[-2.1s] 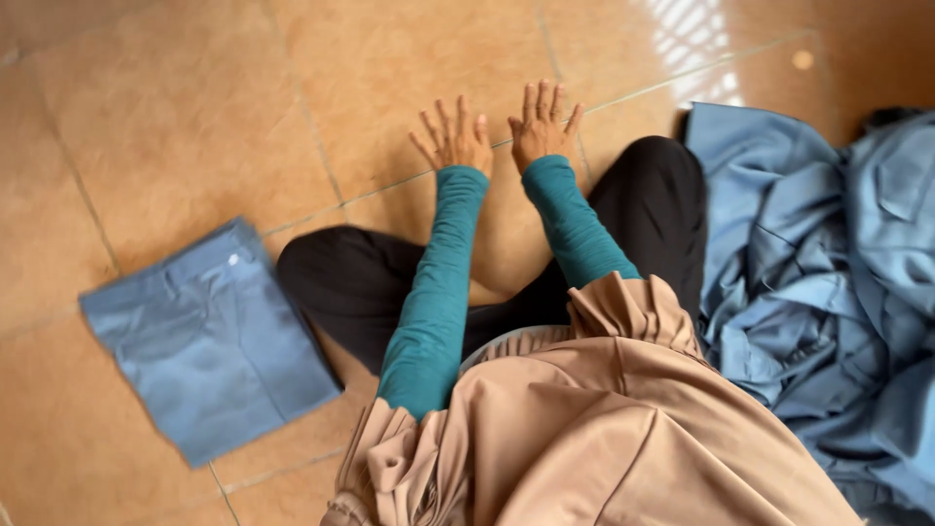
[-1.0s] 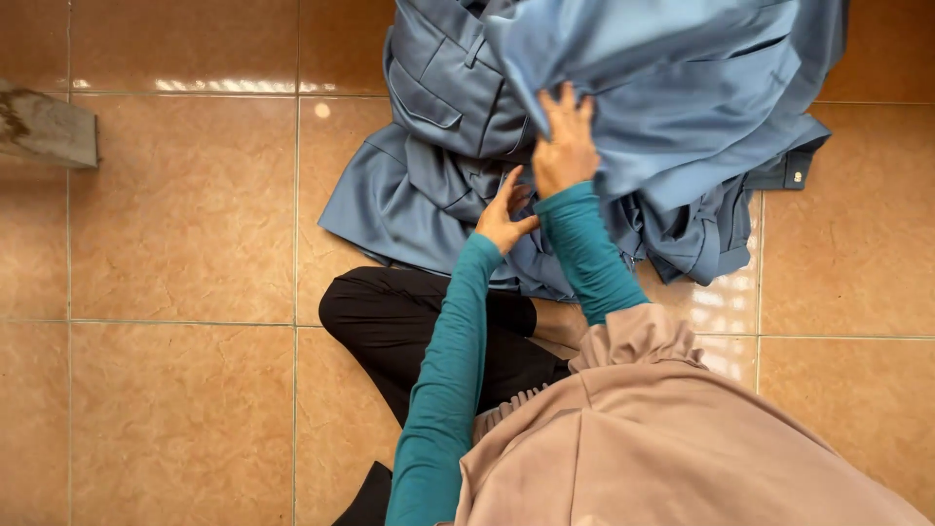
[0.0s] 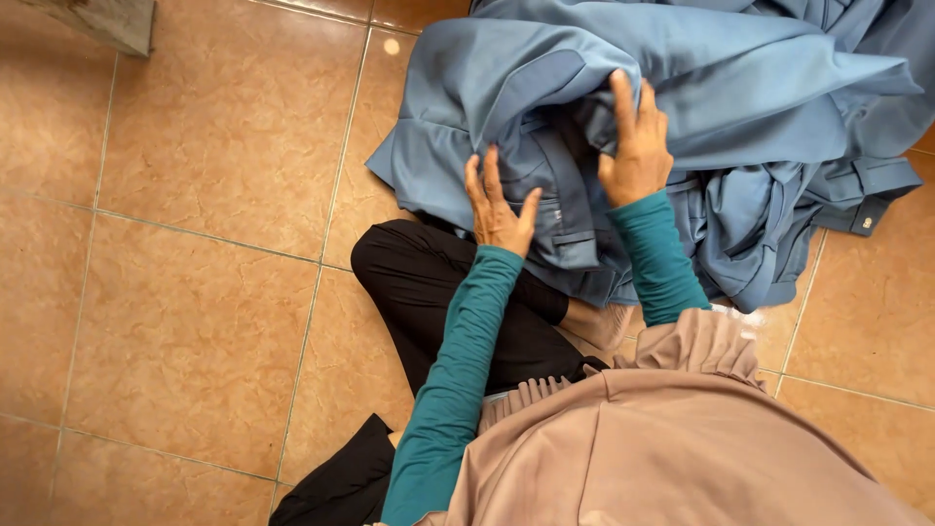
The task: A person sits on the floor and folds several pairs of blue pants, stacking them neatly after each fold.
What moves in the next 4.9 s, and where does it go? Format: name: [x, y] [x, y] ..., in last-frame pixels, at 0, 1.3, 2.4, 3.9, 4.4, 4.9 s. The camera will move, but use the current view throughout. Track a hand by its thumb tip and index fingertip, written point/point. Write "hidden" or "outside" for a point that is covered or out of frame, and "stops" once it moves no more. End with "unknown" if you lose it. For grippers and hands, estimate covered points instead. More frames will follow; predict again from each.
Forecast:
blue pants: [643, 95] [449, 188] [442, 261] [367, 279] [357, 295] [339, 374]
left hand: [533, 195]/[486, 154] [301, 356]/[296, 345] [237, 422]/[234, 437] [309, 451]/[344, 450] [338, 374]/[367, 383] [324, 470]/[369, 475]
right hand: [616, 152]/[611, 79] [475, 226]/[469, 208] unknown

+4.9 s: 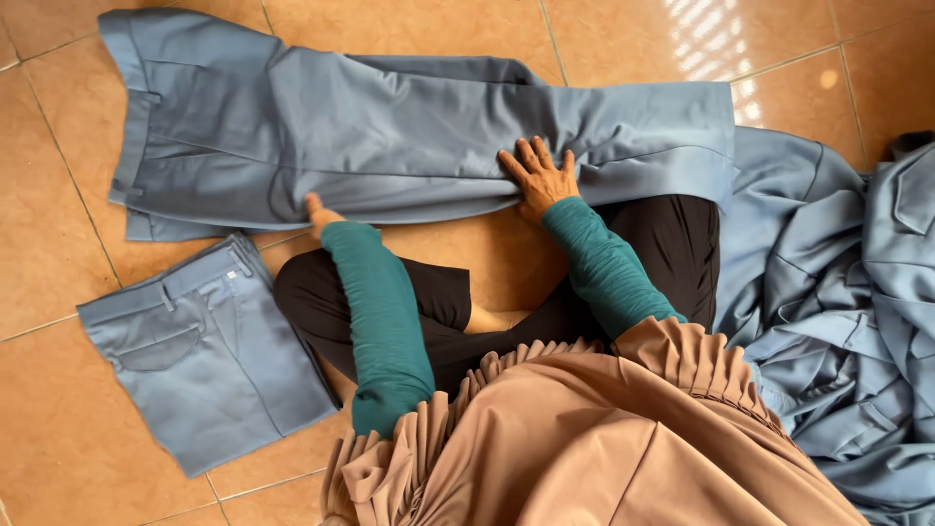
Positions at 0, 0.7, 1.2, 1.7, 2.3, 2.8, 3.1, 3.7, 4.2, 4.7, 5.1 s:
blue pants: [416, 139] [379, 145] [352, 154] [350, 140] [361, 158] [361, 152] [363, 143] [376, 146] [364, 146] [363, 132] [368, 131]
left hand: [320, 177]/[331, 216] [308, 158]/[317, 195] [405, 202]/[341, 197] [360, 127]/[347, 90] [422, 220]/[416, 200] [438, 175]/[429, 154] [448, 169]/[446, 151] [375, 96]/[372, 76] [343, 96]/[334, 93] [318, 55]/[309, 50] [336, 58]/[324, 20]
right hand: [527, 206]/[503, 151] [556, 200]/[532, 145] [581, 155]/[567, 141] [578, 71]/[571, 74] [601, 152]/[612, 127] [579, 106]/[589, 91] [644, 65]/[666, 44] [602, 102]/[627, 78] [592, 107]/[618, 93] [630, 120]/[641, 83] [635, 136]/[642, 115]

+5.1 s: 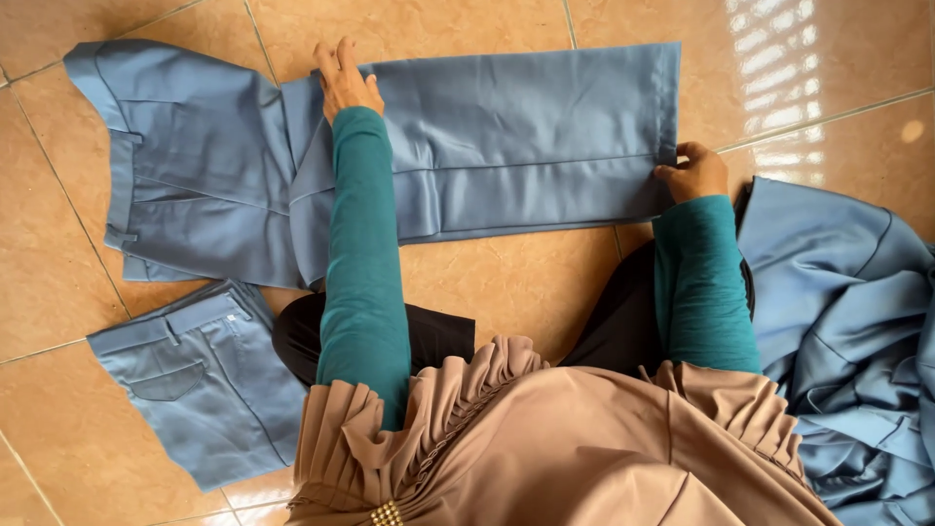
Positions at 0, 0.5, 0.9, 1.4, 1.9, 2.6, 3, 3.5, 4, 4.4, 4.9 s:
blue pants: [392, 158] [383, 153] [384, 154] [394, 164] [394, 166] [382, 166] [385, 165] [366, 165] [369, 174] [417, 188] [423, 176]
left hand: [365, 85]/[356, 49] [417, 228]/[424, 209] [400, 226]/[413, 217] [468, 223]/[456, 206] [585, 173]/[583, 136] [504, 125]/[481, 86] [477, 142]/[458, 111] [499, 148]/[482, 115] [498, 166]/[474, 138] [576, 176]/[556, 145] [631, 158]/[632, 132]
right hand: [664, 175]/[673, 153] [671, 144]/[680, 143] [676, 143]/[680, 147] [663, 154]/[693, 137] [611, 150]/[620, 111] [578, 153]/[590, 115] [608, 143]/[623, 106] [607, 128]/[627, 92] [646, 150]/[679, 145] [772, 148]/[767, 123] [643, 130]/[653, 89]

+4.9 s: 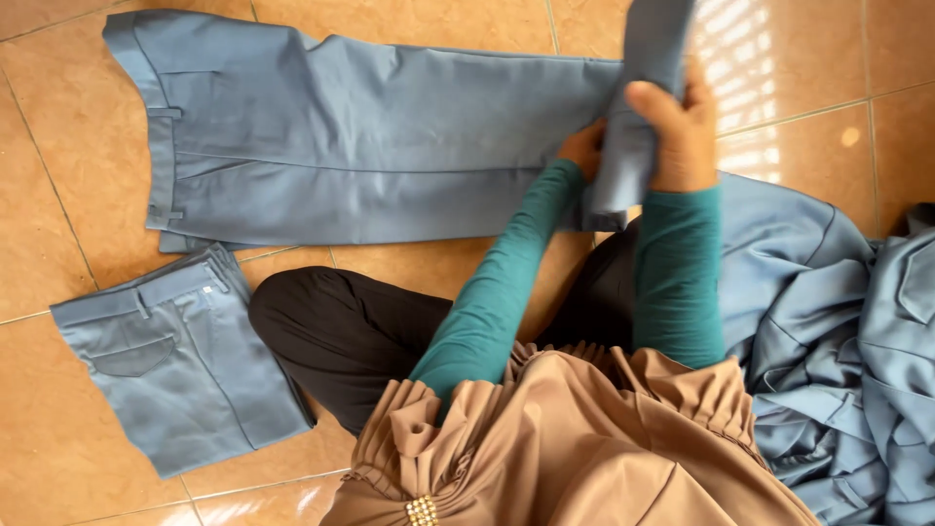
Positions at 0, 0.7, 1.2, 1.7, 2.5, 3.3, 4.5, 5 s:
blue pants: [409, 143] [351, 135] [377, 127] [377, 125] [391, 124] [408, 147] [462, 158] [511, 147]
left hand: [606, 144]/[608, 121] [375, 156]/[358, 143] [389, 142]/[363, 117] [423, 125]/[416, 94] [474, 106]/[456, 65] [450, 195]/[427, 167] [505, 248]/[510, 251] [411, 216]/[398, 217]
right hand: [639, 98]/[649, 61] [560, 124]/[559, 111] [583, 130]/[616, 106] [559, 126]/[570, 95] [585, 97]/[616, 66] [614, 174]/[626, 156] [499, 226]/[491, 200] [465, 225]/[458, 188]

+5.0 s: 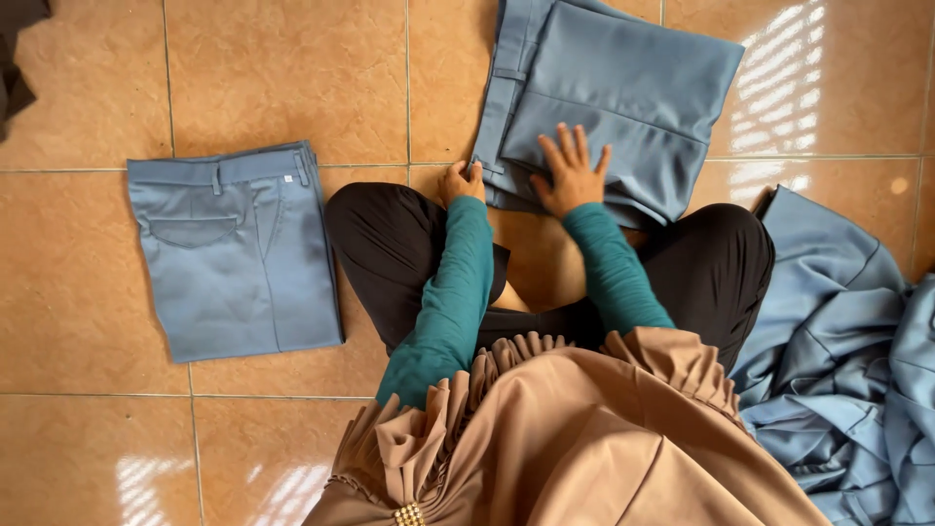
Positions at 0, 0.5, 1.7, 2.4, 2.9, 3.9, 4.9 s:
blue pants: [606, 110] [588, 110] [558, 93] [561, 93] [590, 74] [576, 66] [573, 127]
left hand: [481, 161]/[465, 161] [469, 190]/[459, 178] [471, 165]/[455, 170] [484, 180]/[462, 157] [559, 133]/[555, 102] [528, 103]/[512, 75] [530, 188]/[503, 184]
right hand: [541, 176]/[547, 136] [553, 160]/[551, 133] [558, 177]/[562, 155] [669, 178]/[674, 156] [596, 123]/[613, 90] [677, 64]/[713, 35] [626, 221]/[640, 163]

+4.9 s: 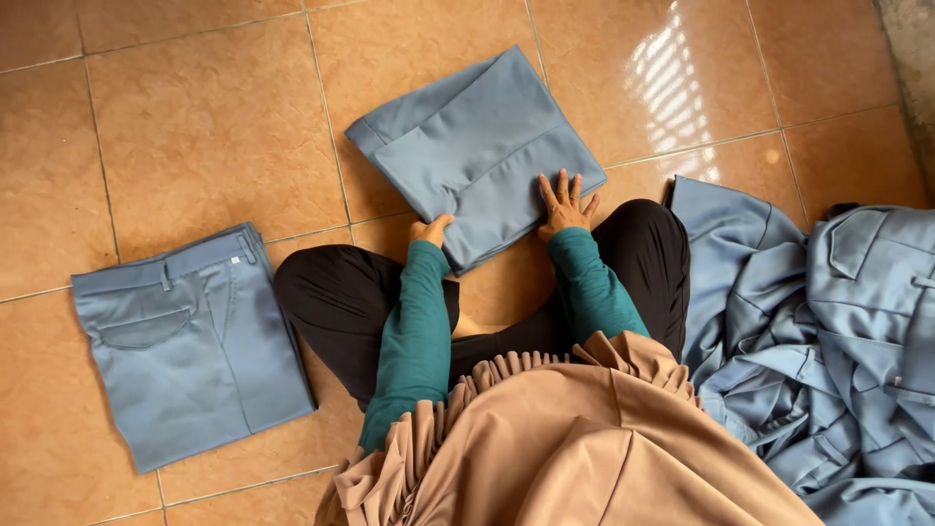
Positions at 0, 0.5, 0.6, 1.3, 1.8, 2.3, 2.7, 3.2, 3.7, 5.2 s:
blue pants: [476, 158] [393, 209] [390, 189] [451, 162] [456, 164] [465, 167] [470, 166] [466, 167] [477, 180] [147, 416]
left hand: [452, 218]/[429, 221] [382, 199]/[357, 198] [398, 168]/[361, 159] [486, 236]/[480, 213] [531, 265]/[532, 231] [513, 212]/[509, 184] [444, 196]/[431, 171] [403, 195]/[359, 180] [409, 195]/[390, 203] [72, 479]/[55, 493]
right hand: [546, 230]/[542, 177] [505, 252]/[493, 232] [497, 257]/[489, 249] [528, 218]/[539, 203] [545, 197]/[549, 198] [518, 196]/[525, 168] [514, 203]/[525, 175] [518, 199]/[529, 171] [534, 177]/[546, 169] [235, 403]/[244, 376]

